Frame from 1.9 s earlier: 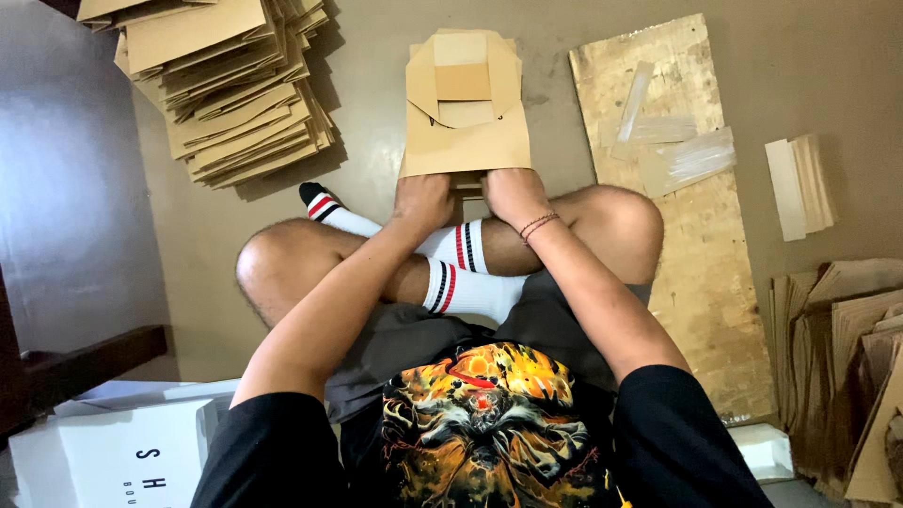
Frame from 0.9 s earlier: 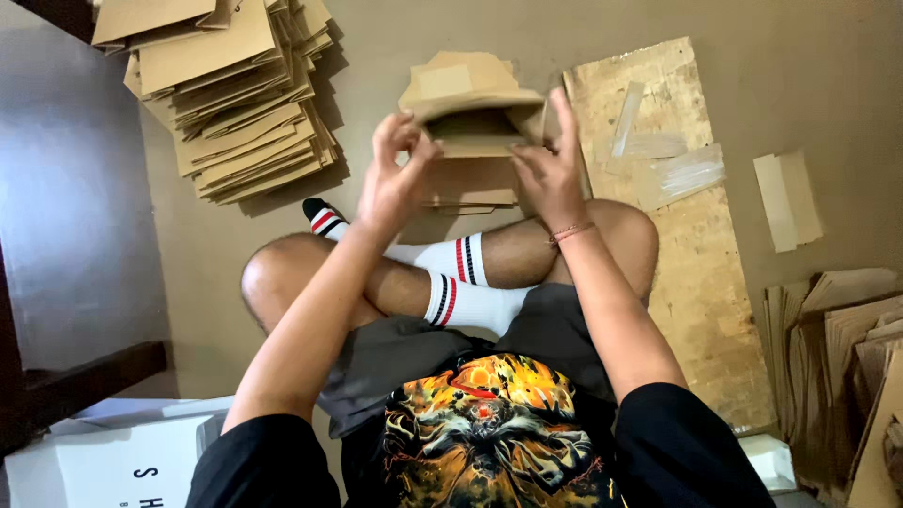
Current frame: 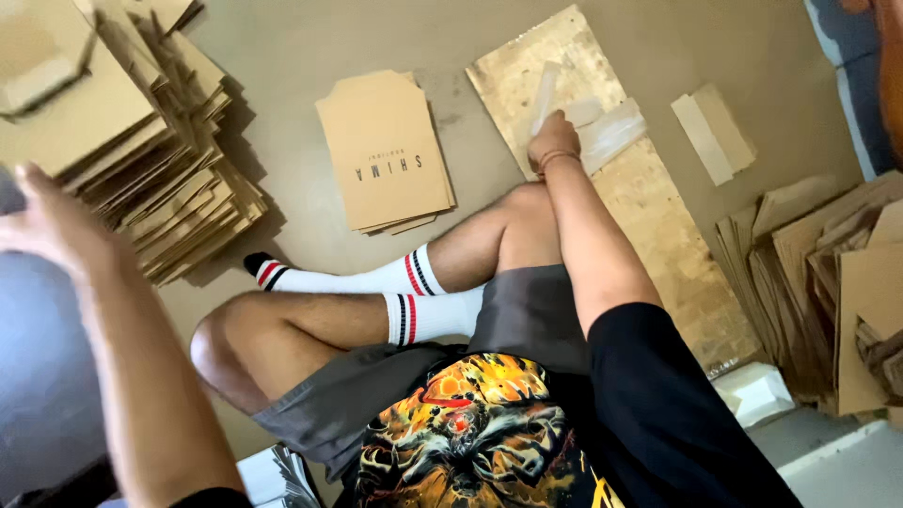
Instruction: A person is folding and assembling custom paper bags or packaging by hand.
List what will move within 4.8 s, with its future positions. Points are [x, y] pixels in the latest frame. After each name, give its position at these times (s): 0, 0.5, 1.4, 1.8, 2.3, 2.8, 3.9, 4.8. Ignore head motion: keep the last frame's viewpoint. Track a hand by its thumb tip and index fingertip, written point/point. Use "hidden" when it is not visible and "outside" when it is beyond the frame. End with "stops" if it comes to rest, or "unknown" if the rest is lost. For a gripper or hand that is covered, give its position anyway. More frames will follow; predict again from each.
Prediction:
brown paper bag: [59, 87] [60, 109] [60, 109] [60, 109] [60, 109] [60, 109] hidden hidden
brown paper bag: [382, 150] [388, 149] [387, 139] [394, 138] [384, 140] [386, 137] [79, 90] [79, 90]
glued cardboard strip: [584, 114] [584, 114] [584, 114] [584, 114] [584, 114] [584, 114] [591, 113] [558, 85]
left hand: [25, 171]/outside [379, 222]/[377, 190] [404, 209]/[407, 204] [420, 230]/[424, 230] [407, 220]/[381, 198] [378, 196]/[384, 196] [397, 219]/[376, 178] [410, 232]/[382, 184]
right hand: [537, 153]/[552, 129] [541, 143]/[549, 136] [427, 208]/[434, 202] [437, 201]/[442, 203] [415, 198]/[426, 197] [418, 170]/[410, 159] [533, 130]/[526, 124] [518, 139]/[522, 134]

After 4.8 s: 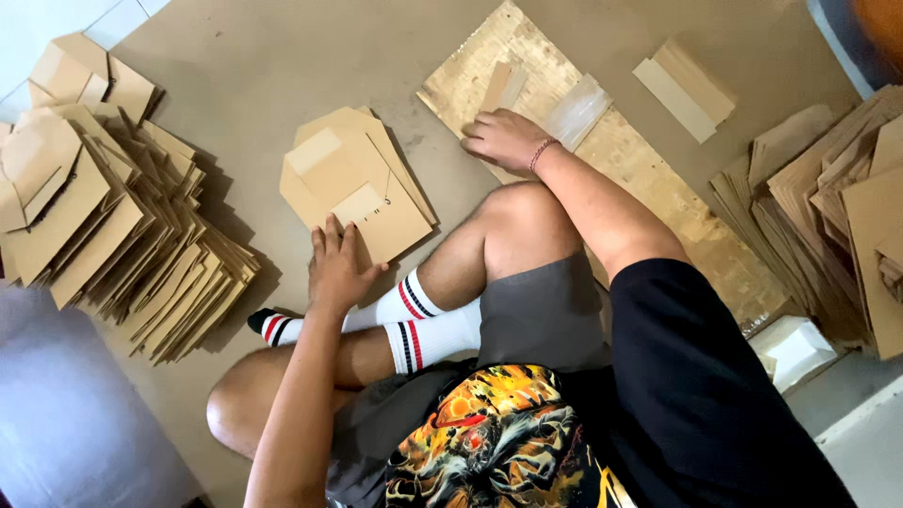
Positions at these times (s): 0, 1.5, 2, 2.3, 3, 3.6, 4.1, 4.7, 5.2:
brown paper bag: [353, 190] [359, 176] [355, 177] [350, 178] [341, 174] [102, 210] [26, 240] stops
brown paper bag: hidden hidden hidden hidden [210, 301] [210, 301] [210, 301] [306, 216] [272, 215]
glued cardboard strip: [514, 87] [514, 87] [514, 87] [514, 87] [514, 87] hidden hidden [390, 175] [396, 217]
left hand: [385, 267]/[349, 226] [366, 250]/[371, 242] [380, 254]/[381, 241] [373, 252]/[361, 251] [305, 241]/[297, 222] [61, 299]/outside [283, 237]/[237, 215] [385, 261]/[361, 237] [338, 237]/[340, 221]
right hand: [473, 151]/[475, 145] [374, 230]/[390, 235] [391, 225]/[398, 226] [381, 242]/[393, 234] [374, 198]/[380, 193] [439, 173]/[430, 163] [474, 155]/[469, 154] [442, 182]/[421, 165] [417, 238]/[402, 216]

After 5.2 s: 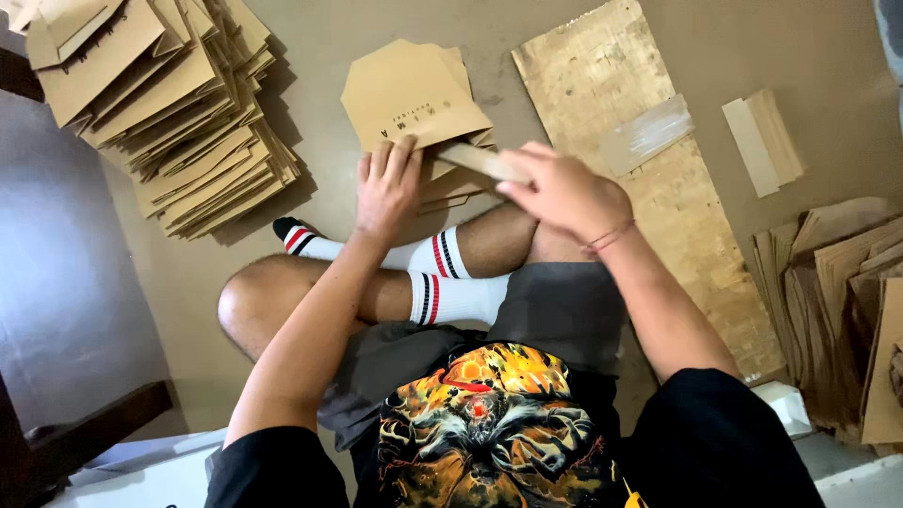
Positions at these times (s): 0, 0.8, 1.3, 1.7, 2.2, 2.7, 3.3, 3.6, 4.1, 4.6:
brown paper bag: [412, 106] [422, 111] [418, 107] [409, 106] [440, 80] [114, 49] stops
brown paper bag: hidden hidden hidden hidden [439, 165] [438, 123] stops
glued cardboard strip: [649, 131] [649, 131] [649, 131] [649, 131] [649, 131] [661, 130] [638, 138] [643, 146] [659, 165] [679, 177]
left hand: [413, 166]/[421, 150] [419, 204]/[422, 197] [421, 197]/[406, 192] [388, 163]/[378, 169] [395, 155]/[362, 125] [434, 210]/[420, 164] [424, 206]/[421, 179] stops
right hand: [505, 189]/[494, 164] [458, 179]/[464, 180] [441, 192]/[455, 183] [463, 133]/[476, 84] [469, 130]/[468, 127] [628, 154]/[641, 168] [644, 187]/[637, 176] [649, 186]/[651, 180] [670, 203]/[673, 200] [676, 210]/[675, 206]

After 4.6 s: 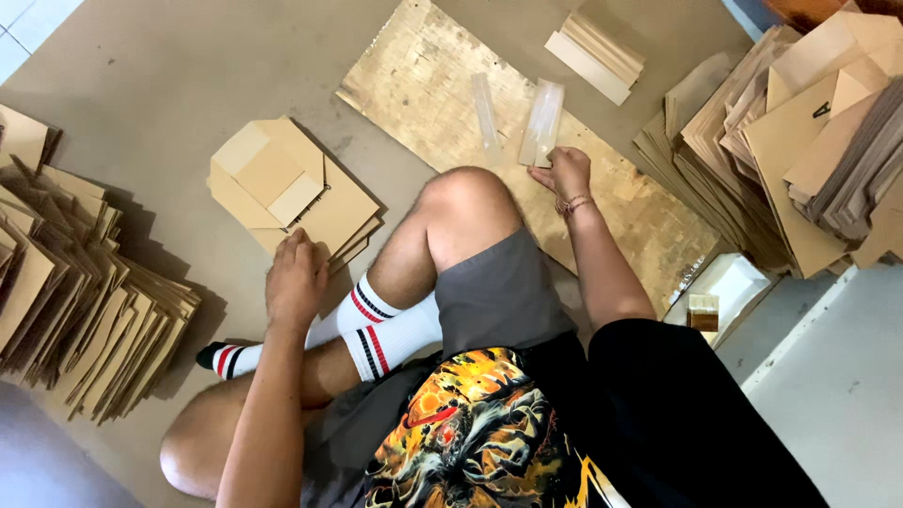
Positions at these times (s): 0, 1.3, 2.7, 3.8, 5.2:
brown paper bag: [293, 193] [254, 199] [268, 199] [227, 216] outside
glued cardboard strip: [542, 123] [329, 222] hidden hidden hidden
left hand: [324, 267]/[309, 249] [280, 255]/[278, 239] [309, 278]/[305, 272] [229, 272]/[192, 251] [37, 312]/outside
right hand: [549, 155]/[550, 150] [371, 227]/[347, 202] [326, 253]/[328, 241] [302, 218]/[303, 222] [305, 219]/[311, 221]

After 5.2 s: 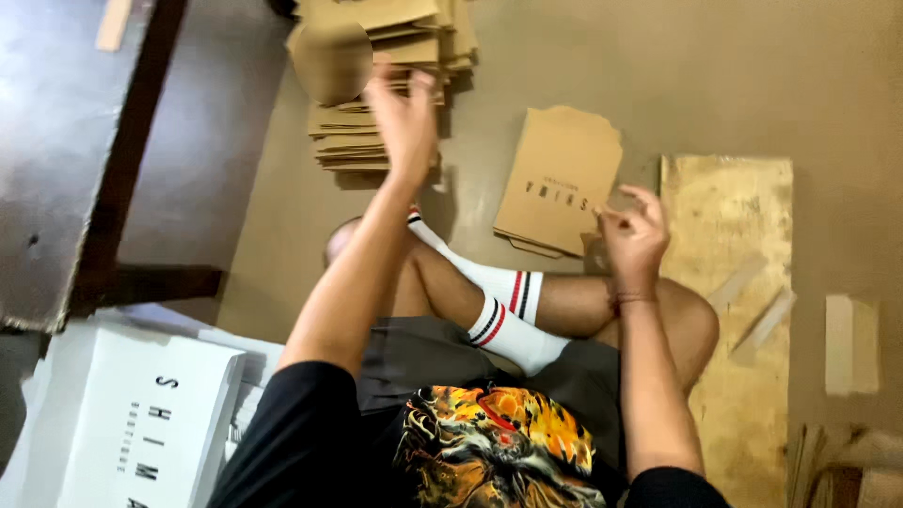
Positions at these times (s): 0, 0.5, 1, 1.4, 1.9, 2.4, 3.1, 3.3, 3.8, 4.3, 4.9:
brown paper bag: [336, 59] [379, 8] [379, 8] [379, 8] [379, 8] [379, 8] [379, 8] [379, 8] hidden hidden hidden
brown paper bag: [559, 179] [601, 184] [611, 180] [588, 166] [577, 170] [571, 169] [568, 161] [566, 173] [356, 1] stops
brown paper bag: hidden hidden hidden hidden hidden hidden [564, 221] [564, 221] [592, 171] [578, 173] [595, 171]
glued cardboard strip: [765, 323] [781, 321] [774, 244] [602, 231] hidden hidden hidden hidden hidden hidden hidden
glued cardboard strip: [735, 282] [735, 282] [735, 282] [735, 282] [735, 282] [735, 282] [735, 282] [735, 282] [735, 282] [734, 278] [639, 223]
left hand: [422, 75]/[388, 59] [533, 238]/[550, 214] [553, 213]/[555, 212] [553, 215]/[558, 205] [564, 261]/[544, 258] [546, 239]/[542, 197] [532, 190]/[544, 180] [535, 186]/[562, 171] [561, 244]/[554, 198] [536, 223]/[540, 217] [551, 207]/[570, 196]
right hand: [602, 209]/[604, 215] [746, 356]/[764, 359] [774, 294]/[793, 273] [612, 260]/[619, 237] [581, 218]/[578, 225] [574, 229]/[578, 213] [613, 200]/[663, 169] [612, 204]/[611, 197] [609, 243]/[605, 243] [708, 312]/[714, 317] [695, 272]/[697, 243]

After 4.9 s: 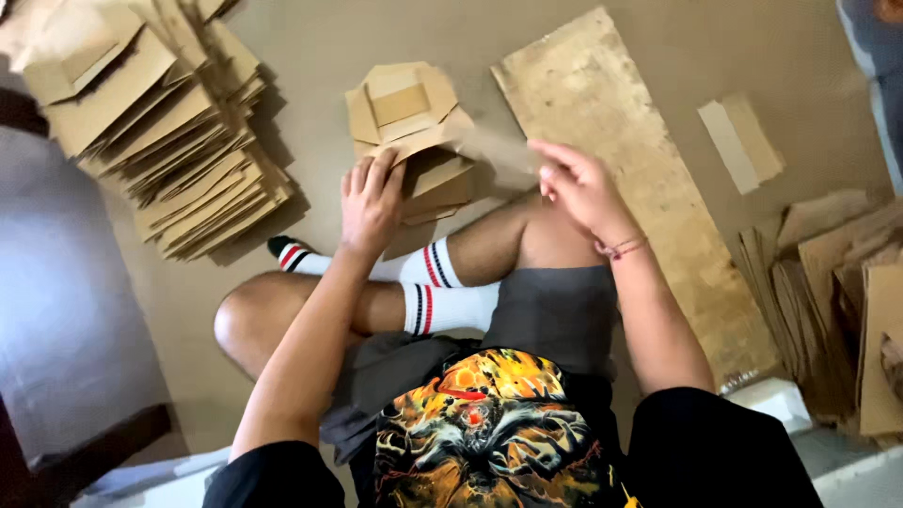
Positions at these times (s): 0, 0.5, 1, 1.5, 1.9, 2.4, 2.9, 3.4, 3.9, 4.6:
brown paper bag: [409, 130] [401, 134] [405, 131] [422, 135] [410, 133] [407, 134] [404, 134] [399, 136] [394, 132] [106, 124]
glued cardboard strip: [494, 147] [464, 212] [460, 177] hidden hidden hidden [428, 202] hidden hidden hidden
left hand: [394, 184]/[405, 165] [391, 187]/[398, 168] [396, 194]/[406, 172] [411, 199]/[423, 185] [445, 229]/[446, 207] [405, 201]/[408, 200] [404, 217]/[401, 204] [396, 207]/[393, 185] [371, 158]/[322, 128] [77, 153]/[30, 184]
right hand: [547, 170]/[536, 144] [475, 222]/[458, 184] [492, 197]/[487, 169] [433, 207]/[438, 198] [444, 196]/[453, 196] [446, 199]/[454, 199] [415, 212]/[442, 196] [412, 198]/[404, 193] [453, 158]/[450, 147] [442, 146]/[444, 156]

